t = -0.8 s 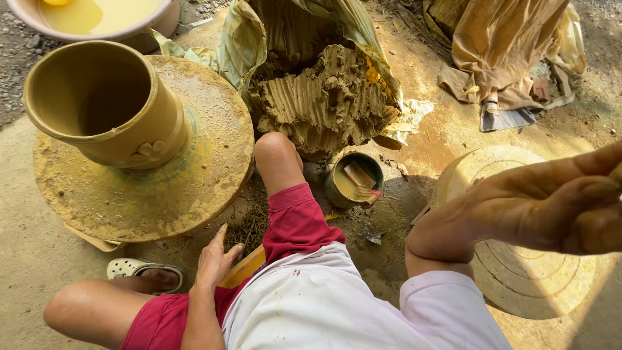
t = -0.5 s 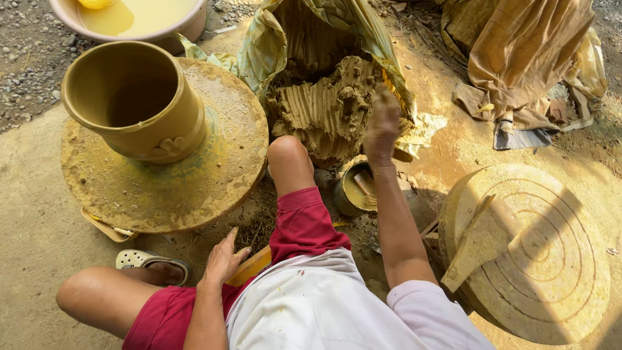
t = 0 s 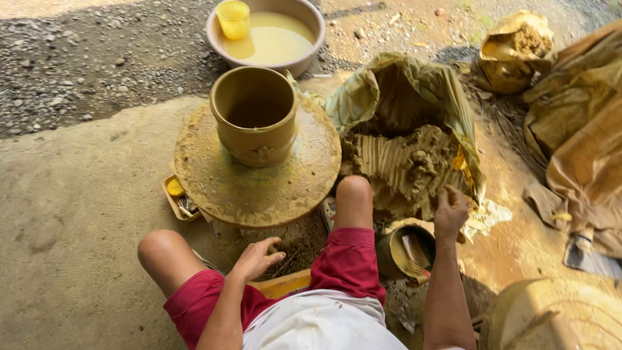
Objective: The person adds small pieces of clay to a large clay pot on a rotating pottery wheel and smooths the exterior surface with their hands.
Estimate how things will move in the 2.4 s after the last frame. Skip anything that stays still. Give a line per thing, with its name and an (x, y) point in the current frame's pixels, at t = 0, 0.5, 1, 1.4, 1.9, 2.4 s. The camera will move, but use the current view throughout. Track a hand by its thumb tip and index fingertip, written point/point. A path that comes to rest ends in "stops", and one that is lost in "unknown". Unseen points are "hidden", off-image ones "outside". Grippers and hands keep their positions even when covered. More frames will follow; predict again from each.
large clay pot: (255, 116) (255, 116) (239, 126) (233, 117) (229, 101) (223, 72)
left hand: (284, 255)/(279, 239) (211, 181)/(204, 177) (212, 183)/(203, 175) (228, 171)/(206, 169) (226, 168)/(207, 166) (224, 148)/(202, 146)
right hand: (441, 192)/(446, 187) (301, 154)/(300, 148) (318, 162)/(307, 153) (315, 164)/(301, 158) (310, 152)/(295, 146) (306, 135)/(304, 128)

